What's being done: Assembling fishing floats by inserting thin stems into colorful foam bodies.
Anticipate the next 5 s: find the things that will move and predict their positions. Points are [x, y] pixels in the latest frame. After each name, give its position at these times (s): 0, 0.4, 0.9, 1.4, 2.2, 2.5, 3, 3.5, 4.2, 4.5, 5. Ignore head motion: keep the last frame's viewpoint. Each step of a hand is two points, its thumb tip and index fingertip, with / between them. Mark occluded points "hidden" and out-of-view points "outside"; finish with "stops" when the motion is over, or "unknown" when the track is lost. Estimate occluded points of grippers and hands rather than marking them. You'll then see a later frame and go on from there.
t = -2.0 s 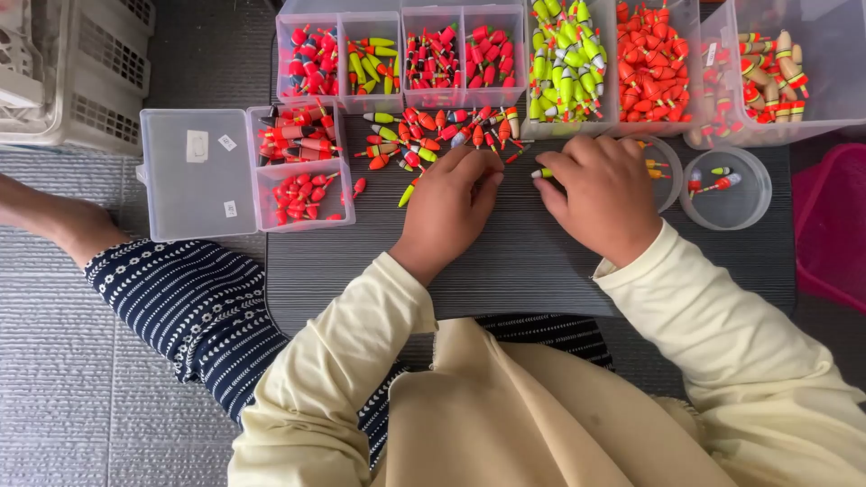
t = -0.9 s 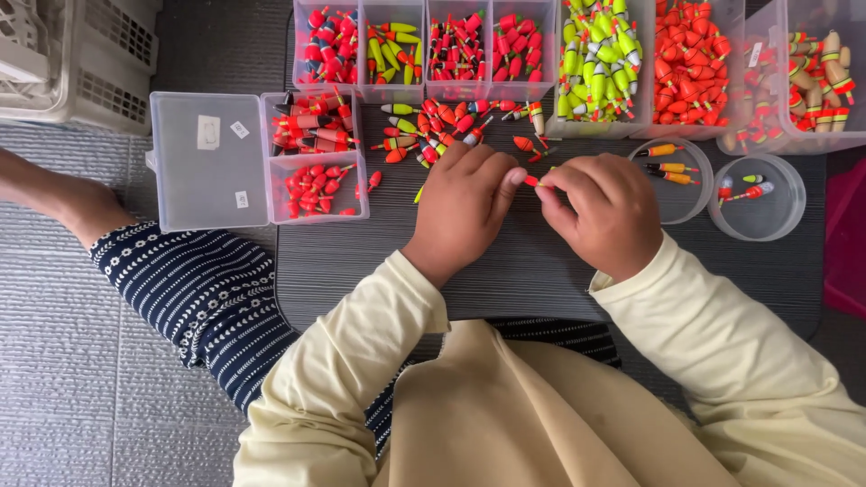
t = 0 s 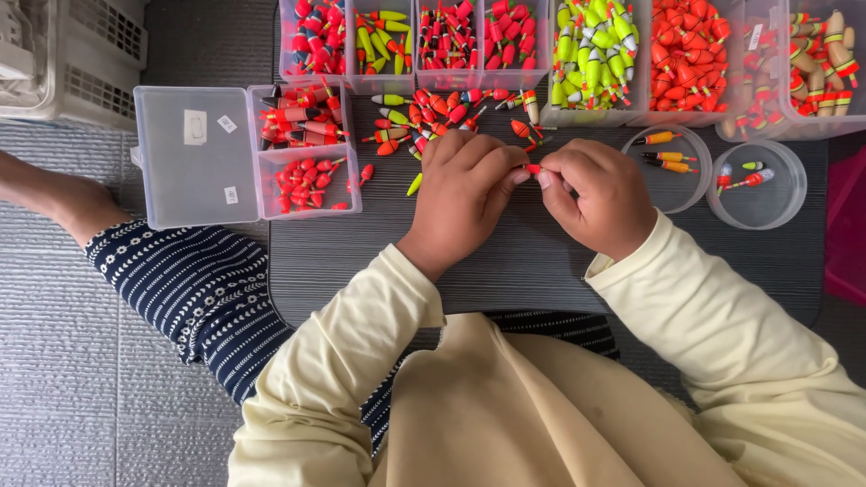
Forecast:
small red float: [532, 169] [532, 169] [535, 165] [521, 119] hidden hidden hidden hidden hidden hidden hidden
orange oval float: hidden hidden hidden hidden [494, 158] [511, 161] [517, 162] [517, 165] [517, 165] [583, 112] hidden
grey and red float: hidden hidden hidden hidden [468, 119] [468, 119] [468, 119] [468, 119] [468, 119] [468, 119] [495, 129]
left hand: [529, 170]/[525, 159] [530, 169]/[524, 162] [533, 166]/[530, 154] [509, 122]/[514, 110] [481, 152]/[475, 151] [496, 158]/[490, 159] [500, 164]/[497, 161] [497, 167]/[496, 161] [502, 166]/[502, 156] [467, 141]/[460, 104] [469, 128]/[469, 110]
right hand: [547, 172]/[542, 172] [547, 171]/[542, 171] [551, 166]/[540, 167] [557, 154]/[552, 137] [511, 174]/[507, 146] [511, 166]/[507, 150] [506, 178]/[512, 144] [514, 173]/[519, 154] [513, 174]/[516, 153] [578, 119]/[595, 103] [588, 104]/[606, 72]

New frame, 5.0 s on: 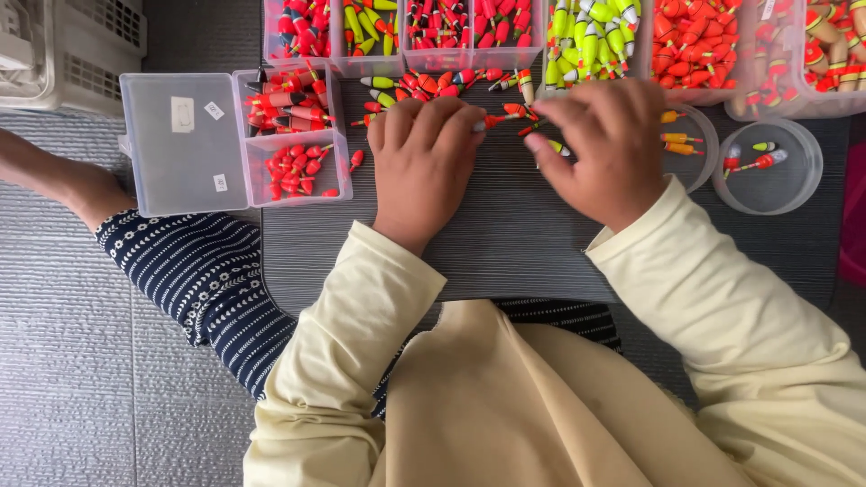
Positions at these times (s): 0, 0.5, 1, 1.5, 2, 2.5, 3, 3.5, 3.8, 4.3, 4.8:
grey and red float: [484, 123] [503, 147] [503, 152] [505, 153] [504, 146] [507, 151] [775, 160] [744, 165] stops
yellow float with white end: [556, 147] [556, 147] [556, 147] [556, 147] [556, 147] [556, 147] [556, 147] [513, 172] [463, 137] [477, 133] [476, 131]
thin pale-tipped stem: [469, 120] [469, 120] [469, 120] [469, 120] [469, 120] [469, 120] [469, 120] [469, 120] [469, 120] [511, 131] [503, 147]
left hand: [462, 122]/[459, 104] [490, 143]/[483, 120] [498, 149]/[496, 136] [504, 156]/[499, 138] [504, 156]/[495, 122] [509, 158]/[506, 132] [480, 142]/[481, 111] [519, 176]/[508, 159] [451, 125]/[456, 126] [465, 133]/[481, 101] [463, 133]/[469, 121]
right hand: [585, 92]/[601, 57] [551, 125]/[553, 111] [518, 148]/[522, 151] [519, 153]/[524, 152] [518, 144]/[528, 145] [520, 151]/[529, 150] [769, 162]/[774, 145] [532, 180]/[535, 168] [487, 135]/[480, 106] [523, 141]/[529, 128] [511, 150]/[521, 138]

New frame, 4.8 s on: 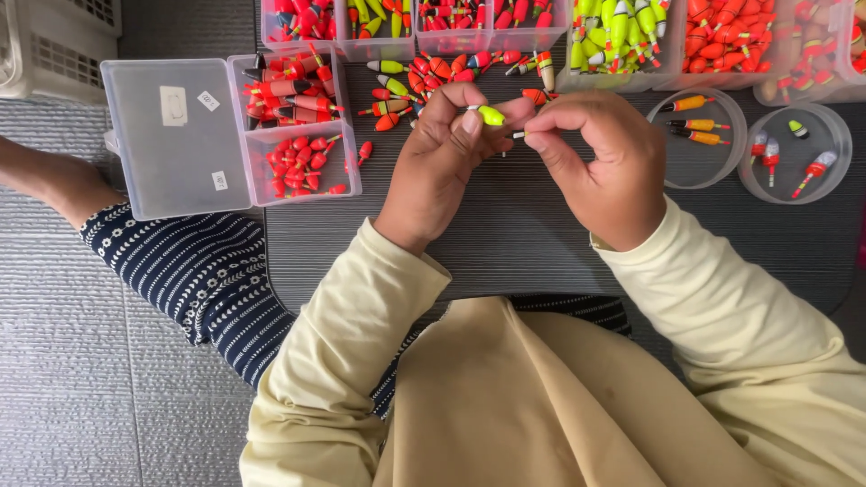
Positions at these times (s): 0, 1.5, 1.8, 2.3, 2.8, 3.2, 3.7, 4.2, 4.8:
yellow float with white end: [490, 116] [547, 173] [544, 167] [541, 164] hidden hidden hidden hidden hidden
thin pale-tipped stem: [520, 134] [561, 176] [565, 168] [561, 167] hidden hidden hidden hidden hidden
orange striped float: [534, 96] [534, 96] [534, 96] [534, 96] [534, 96] [534, 96] [523, 103] [511, 144] [520, 141]
left hand: [474, 117]/[480, 104] [543, 183]/[542, 166] [551, 180]/[549, 143] [552, 176]/[549, 134] [495, 131]/[508, 94] [484, 143]/[508, 107] [497, 142]/[512, 107] [513, 138]/[506, 135] [522, 138]/[510, 134]
right hand: [526, 137]/[538, 123] [568, 170]/[563, 177] [573, 164]/[562, 167] [570, 160]/[561, 158] [651, 78]/[654, 51] [556, 128]/[548, 82] [529, 112]/[537, 87] [520, 141]/[524, 133] [530, 143]/[527, 139]

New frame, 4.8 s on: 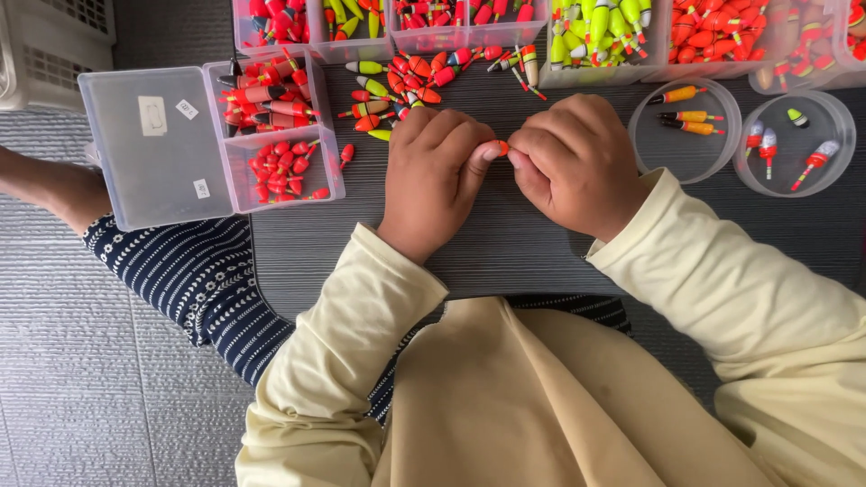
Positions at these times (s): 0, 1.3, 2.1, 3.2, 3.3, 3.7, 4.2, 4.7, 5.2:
left hand: [502, 143]/[493, 139] [509, 154]/[501, 138] [446, 94]/[438, 60] [515, 141]/[509, 136] [513, 142]/[509, 136] [510, 141]/[507, 137] [511, 145]/[506, 143] [511, 143]/[505, 139] outside
right hand: [512, 148]/[511, 143] [521, 154]/[515, 143] outside [522, 142]/[527, 128] [521, 151]/[527, 130] [523, 154]/[530, 130] [518, 156]/[526, 128] [521, 155]/[527, 129] [553, 125]/[566, 89]

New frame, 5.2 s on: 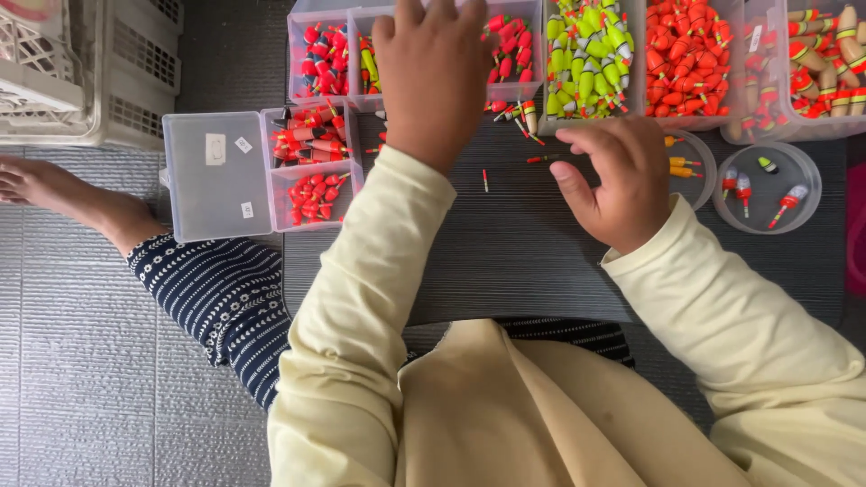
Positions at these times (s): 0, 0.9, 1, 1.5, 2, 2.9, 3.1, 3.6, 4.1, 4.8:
small dark float: hidden hidden [517, 8] [526, 97] [535, 176] hidden hidden hidden hidden hidden
tan float with striped orange top: [530, 116] [530, 116] [530, 116] [530, 116] [530, 116] [535, 129] [519, 129] [473, 128] [473, 128] [488, 139]
left hand: [484, 38]/[472, 7] [472, 0]/outside [507, 20]/[504, 5] [506, 117]/[506, 110] [528, 184]/[535, 171] [516, 138]/[534, 104] [488, 147]/[504, 121] [450, 152]/[464, 131] [434, 193]/[439, 164] [492, 151]/[485, 130]
right hand: [552, 161]/[562, 133] [556, 166]/[566, 149] [554, 164]/[564, 145] [580, 143]/[583, 130] [540, 171]/[543, 161] [597, 218]/[599, 209] [592, 222]/[594, 213] [536, 180]/[525, 145] [537, 152]/[534, 152] [571, 176]/[568, 164]

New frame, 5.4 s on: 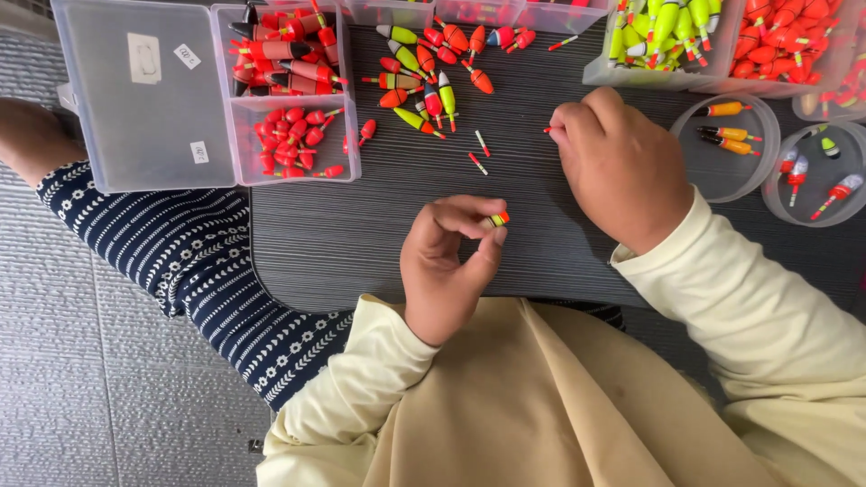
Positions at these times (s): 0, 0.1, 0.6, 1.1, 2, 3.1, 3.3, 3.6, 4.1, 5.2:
tan float with striped orange top: [495, 221] [499, 236] [482, 229] [490, 225] [502, 218] [515, 225] [511, 220] [501, 216] [498, 219] [500, 213]
red and dark green stem: [549, 130] [548, 132] [550, 151] [562, 145] [588, 131] [588, 131] [588, 131] hidden hidden hidden
red and white stem: [482, 143] [482, 143] [482, 143] [482, 143] [527, 211] [527, 222] [523, 215] [511, 201] [502, 206] [508, 202]
left hand: [502, 241]/[476, 234] [506, 254]/[477, 250] [473, 228]/[491, 199] [497, 239]/[494, 213] [508, 233]/[505, 205] [517, 235]/[519, 211] [513, 231]/[513, 207] [501, 226]/[511, 193] [497, 232]/[504, 201] [507, 228]/[495, 204]
right hand: [561, 127]/[566, 123] [561, 131]/[563, 124] [558, 160]/[567, 150] [523, 155]/[523, 146] [545, 213]/[535, 201] [543, 227]/[553, 208] [535, 219]/[543, 183] [546, 92]/[526, 32] [535, 85]/[524, 32] [520, 207]/[523, 203]

